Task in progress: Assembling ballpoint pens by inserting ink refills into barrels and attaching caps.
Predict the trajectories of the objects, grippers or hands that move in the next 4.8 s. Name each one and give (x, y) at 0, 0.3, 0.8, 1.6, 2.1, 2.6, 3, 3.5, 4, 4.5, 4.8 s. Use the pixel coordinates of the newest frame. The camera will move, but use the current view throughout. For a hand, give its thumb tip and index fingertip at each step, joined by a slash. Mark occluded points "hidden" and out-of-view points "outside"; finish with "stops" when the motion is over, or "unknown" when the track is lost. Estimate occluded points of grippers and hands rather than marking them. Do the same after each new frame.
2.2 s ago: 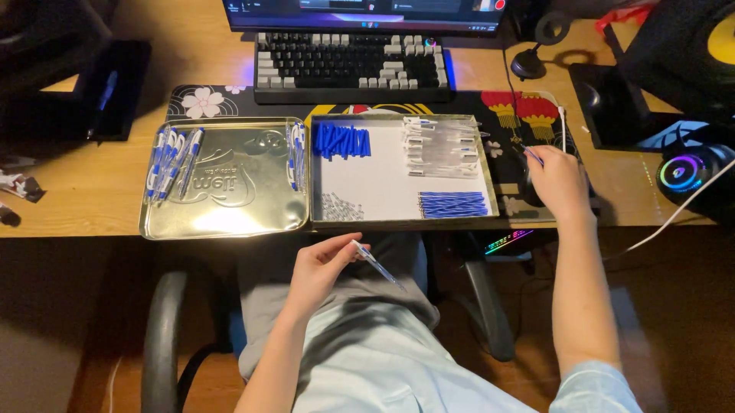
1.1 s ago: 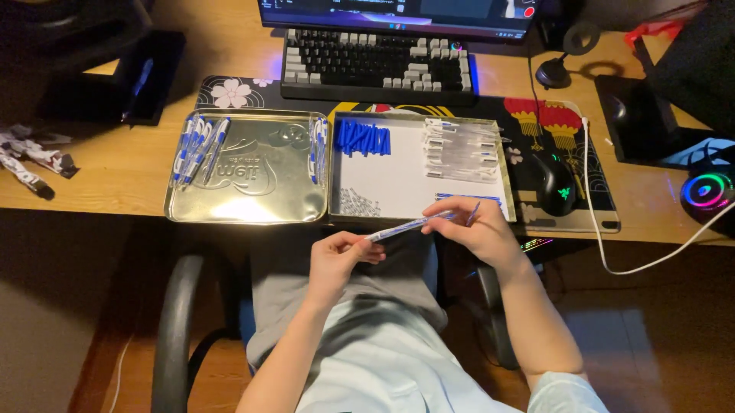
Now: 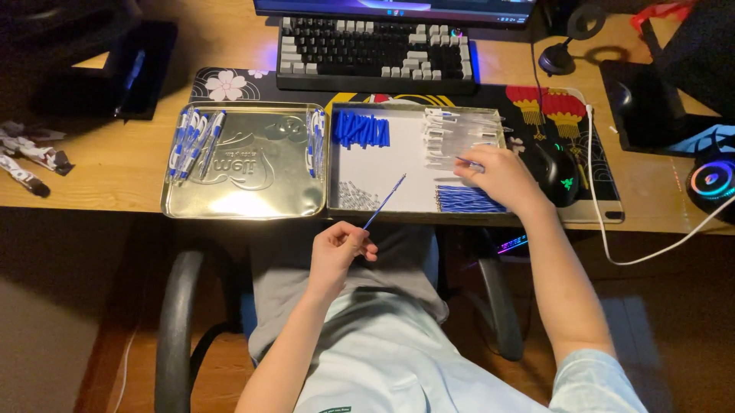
blue ink refill: (384, 203) (381, 200) (390, 204) (363, 191) (370, 197) (422, 195) (458, 194) hidden hidden hidden hidden
blue ink refill: (469, 163) (472, 169) (473, 179) (392, 187) (406, 191) (452, 175) (478, 185) (561, 149) (552, 168) stops
clear pen barrel with white clip: (212, 143) (212, 143) (212, 143) (212, 143) (212, 143) (212, 143) (212, 143) (212, 143) (212, 143) (215, 143) (226, 138)
blue pen plunger: hidden hidden hidden hidden hidden hidden hidden hidden hidden (217, 130) (236, 122)
left hand: (363, 229)/(367, 234) (360, 228)/(364, 235) (369, 231)/(371, 236) (346, 223)/(351, 228) (354, 225)/(359, 230) (354, 224)/(367, 226) (353, 224)/(367, 227) (352, 227)/(363, 232) (218, 173)/(221, 163) (215, 176)/(208, 161) (205, 179)/(207, 157)
right hand: (458, 171)/(459, 164) (464, 179)/(465, 170) (446, 185)/(437, 180) (386, 205)/(384, 197) (377, 199)/(370, 206) (449, 176)/(441, 174) (469, 203)/(465, 200) (553, 139)/(540, 143) (551, 163)/(550, 149) (545, 167)/(551, 150) (545, 167)/(551, 150)

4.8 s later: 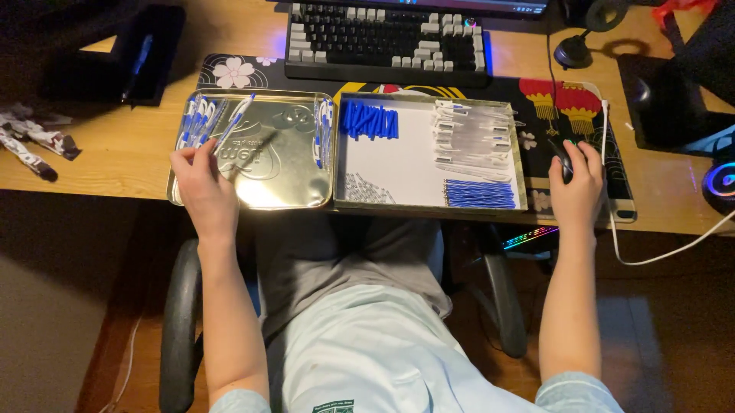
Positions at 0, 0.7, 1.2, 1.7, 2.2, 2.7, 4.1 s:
blue ink refill: (566, 168) (567, 167) (568, 167) (557, 179) (544, 196) (413, 241) (408, 212)
clear pen barrel with white clip: (233, 124) (290, 173) (289, 175) (320, 185) (364, 209) (369, 226) (374, 224)
blue pen plunger: (243, 108) (284, 155) (285, 158) (323, 171) (370, 196) (352, 204) (381, 215)
left hand: (212, 165)/(213, 143) (308, 204)/(322, 194) (286, 194)/(310, 196) (325, 203)/(326, 191) (358, 219)/(371, 213) (365, 216)/(366, 206) (384, 235)/(375, 226)
right hand: (557, 161)/(564, 145) (556, 159)/(565, 143) (555, 156)/(565, 140) (576, 159)/(576, 140) (555, 176)/(508, 174) (388, 220)/(370, 222) (380, 225)/(380, 217)

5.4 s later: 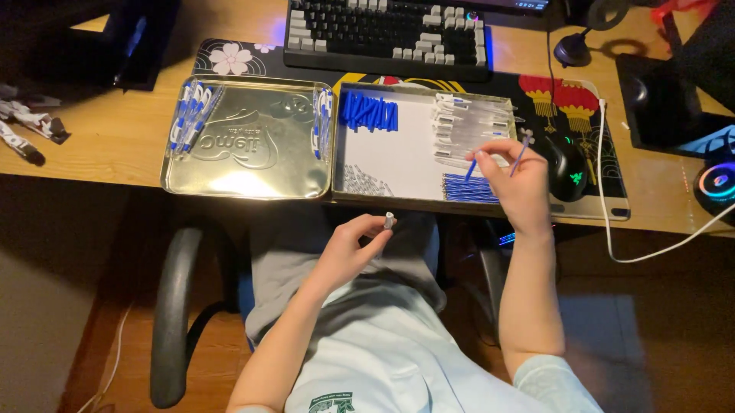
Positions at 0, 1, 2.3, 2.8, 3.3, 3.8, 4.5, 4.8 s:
blue ink refill: (519, 157) (382, 80) (412, 104) (410, 207) (436, 190) (493, 158) (528, 120) (533, 126)
clear pen barrel with white clip: (389, 223) (384, 220) (372, 223) (367, 218) (389, 195) (438, 162) (496, 108) (500, 114)
blue pen plunger: (471, 170) (379, 101) hidden hidden hidden hidden hidden hidden
blue ink refill: hidden hidden hidden (375, 223) (391, 195) (399, 200) (393, 188) (392, 185)
left hand: (388, 235)/(393, 225) (384, 231)/(389, 221) (374, 225)/(379, 204) (346, 213)/(343, 187) (342, 202)/(346, 192) (380, 222)/(383, 219) (371, 216)/(376, 216) (370, 217)/(376, 217)
right hand: (477, 153)/(478, 149) (374, 95)/(384, 97) (402, 119)/(399, 136) (396, 218)/(383, 209) (417, 197)/(402, 187) (433, 161)/(432, 149) (495, 124)/(494, 111) (507, 129)/(498, 118)

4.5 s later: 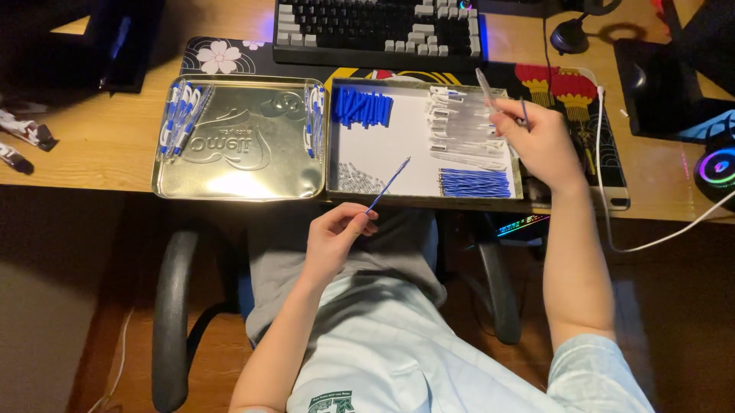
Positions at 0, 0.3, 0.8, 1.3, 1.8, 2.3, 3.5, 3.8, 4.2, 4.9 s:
blue ink refill: (524, 112) (529, 118) (490, 141) (472, 146) (475, 150) (478, 151) (379, 153) (379, 159) (379, 159) (412, 153)
clear pen barrel with white clip: (490, 101) (495, 107) (481, 142) (465, 157) (460, 162) hidden (466, 160) stops
blue ink refill: (388, 186) (387, 183) (386, 180) (389, 179) (388, 177) (392, 179) (352, 163) (351, 163) (352, 163) (399, 171)
left hand: (367, 215)/(371, 215) (366, 216)/(372, 215) (363, 214)/(369, 215) (367, 214)/(371, 213) (365, 213)/(370, 213) (369, 215)/(373, 213) (340, 203)/(346, 201) (339, 202)/(346, 201) (340, 201)/(346, 200) (354, 207)/(363, 202)
right hand: (490, 118)/(489, 104) (502, 123)/(493, 111) (484, 143)/(484, 137) (470, 154)/(469, 144) (472, 168)/(473, 162) (457, 153)/(453, 151) (383, 174)/(379, 169) (381, 172)/(375, 169) (378, 172)/(374, 167) (401, 165)/(393, 158)

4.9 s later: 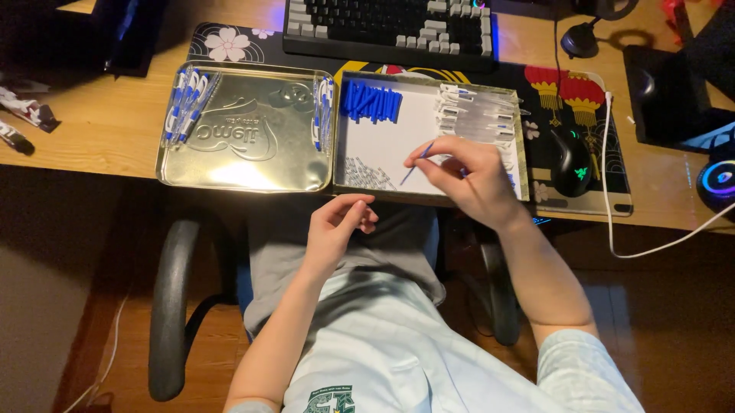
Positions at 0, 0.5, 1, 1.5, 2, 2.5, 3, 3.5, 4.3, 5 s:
blue ink refill: (427, 150) (494, 167) (494, 176) (485, 161) (485, 163) (522, 180) (507, 195) (492, 195) (470, 190) (445, 202)
blue ink refill: (413, 168) (484, 171) (473, 176) hidden hidden hidden hidden hidden hidden hidden
clear pen barrel with white clip: hidden hidden hidden hidden hidden (317, 118) (317, 118) (317, 108) (298, 105) (382, 216)
blue pen plunger: hidden hidden hidden hidden hidden hidden hidden hidden (282, 121) (365, 196)
left hand: (362, 203)/(372, 197) (356, 200)/(366, 196) (355, 199)/(365, 195) (352, 198)/(362, 195) (339, 188)/(348, 184) (306, 140)/(301, 133) (307, 138)/(302, 138) (308, 131)/(299, 132) (287, 126)/(282, 127) (381, 209)/(379, 203)
right hand: (415, 161)/(408, 155) (496, 174)/(491, 170) (481, 194)/(483, 192) (480, 170)/(478, 169) (481, 172)/(480, 173) (486, 184)/(473, 184) (474, 197)/(459, 199) (461, 199)/(446, 201) (453, 193)/(436, 199) (432, 193)/(410, 202)

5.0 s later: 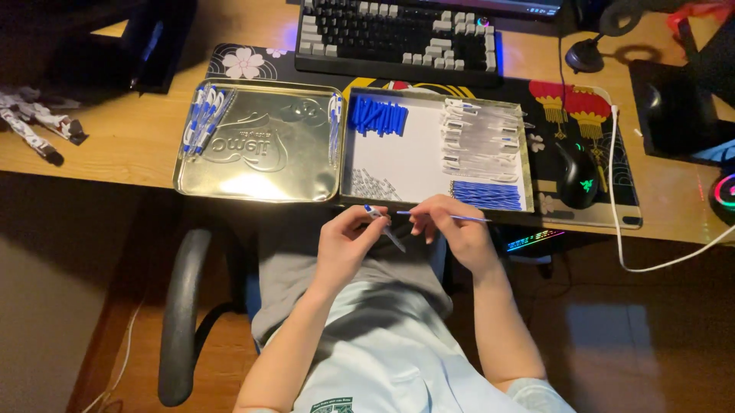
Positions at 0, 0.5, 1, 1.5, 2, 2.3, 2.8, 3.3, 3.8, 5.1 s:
blue ink refill: (446, 216) (430, 226) (419, 235) (429, 223) (437, 194) (592, 163) (603, 150) hidden hidden (470, 237)
clear pen barrel with white clip: (385, 228) (388, 225) (378, 218) (389, 228) (388, 237) (387, 239) (389, 237) (400, 231) (399, 241) (406, 240)
blue pen plunger: (369, 209) (354, 204) (350, 201) (366, 212) (385, 219) (383, 216) (383, 210) (404, 223) (406, 237) (420, 232)
left hand: (384, 222)/(382, 216) (373, 212)/(373, 206) (373, 212)/(372, 209) (390, 227)/(385, 215) (397, 239)/(394, 226) (394, 239)/(393, 226) (394, 233)/(395, 230) (404, 247)/(402, 233) (407, 250)/(402, 241) (405, 245)/(408, 238)
right hand: (433, 206)/(412, 215) (414, 218)/(399, 221) (399, 226)/(387, 221) (405, 222)/(395, 224) (422, 206)/(404, 207) (570, 158)/(554, 143) (593, 148)/(594, 153) (569, 155)/(545, 177) (406, 245)/(402, 235) (423, 231)/(420, 229)

